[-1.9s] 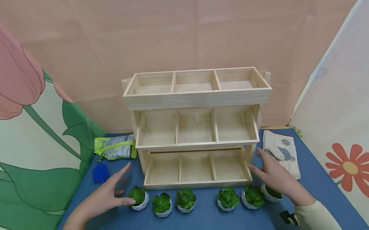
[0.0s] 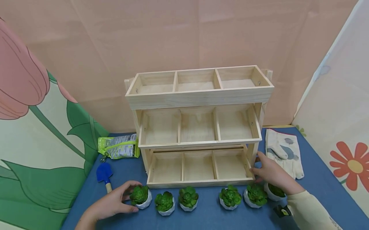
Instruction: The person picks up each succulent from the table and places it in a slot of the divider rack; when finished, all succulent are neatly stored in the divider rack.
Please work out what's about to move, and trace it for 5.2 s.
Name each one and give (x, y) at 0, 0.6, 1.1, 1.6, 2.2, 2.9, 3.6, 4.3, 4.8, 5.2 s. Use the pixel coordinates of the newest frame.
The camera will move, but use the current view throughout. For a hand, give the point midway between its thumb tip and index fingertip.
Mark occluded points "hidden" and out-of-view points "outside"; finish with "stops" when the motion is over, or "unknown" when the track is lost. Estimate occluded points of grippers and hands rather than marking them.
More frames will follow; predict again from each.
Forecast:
green succulent in white pot: (141, 197) (141, 197) (141, 197) (141, 197) (138, 195) (145, 182) (155, 171) (166, 168) (168, 167) (169, 167)
left hand: (137, 195) (138, 195) (138, 195) (138, 196) (135, 194) (141, 181) (152, 171) (162, 170) (166, 168) (167, 167)

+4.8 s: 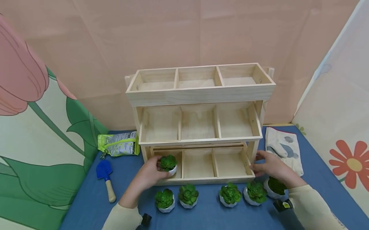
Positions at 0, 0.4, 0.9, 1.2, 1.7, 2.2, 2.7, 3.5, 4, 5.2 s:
left hand: (166, 166) (167, 165) (167, 165) (167, 165) (164, 163) (158, 169) (155, 178) (154, 190) (157, 195) (162, 199)

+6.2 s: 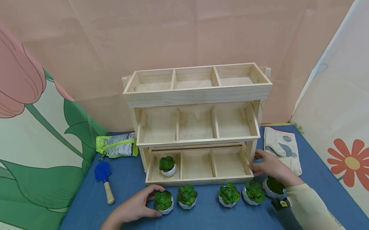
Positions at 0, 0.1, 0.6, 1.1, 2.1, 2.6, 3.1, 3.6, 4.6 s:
green succulent in white pot: (163, 202) (163, 202) (162, 202) (160, 201) (169, 183) (176, 171) (185, 163) (191, 161) (201, 162)
left hand: (161, 200) (161, 200) (160, 201) (157, 201) (165, 183) (172, 173) (182, 164) (189, 161) (198, 161)

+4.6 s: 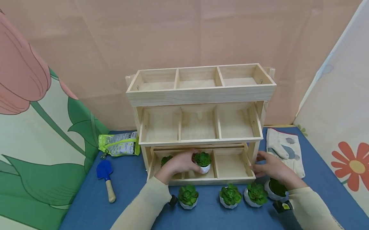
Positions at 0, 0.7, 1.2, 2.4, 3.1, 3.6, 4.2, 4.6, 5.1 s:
left hand: (200, 162) (201, 163) (201, 162) (185, 173) (176, 187) (178, 193) (182, 196) (184, 198) (185, 197)

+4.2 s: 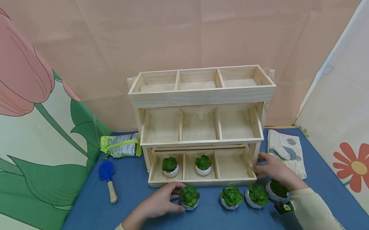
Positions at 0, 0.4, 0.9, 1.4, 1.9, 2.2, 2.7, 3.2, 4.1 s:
green succulent in white pot: (189, 197) (189, 198) (189, 198) (190, 198) (190, 198) (191, 198) (195, 195) (198, 187) (210, 173)
left hand: (183, 197) (185, 198) (186, 198) (187, 198) (187, 199) (188, 198) (191, 194) (195, 187) (206, 174)

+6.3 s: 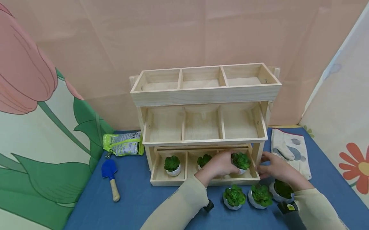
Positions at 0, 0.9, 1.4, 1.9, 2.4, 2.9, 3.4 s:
left hand: (238, 162) (238, 164) (236, 161) (236, 159) (230, 169) (225, 176) (225, 190)

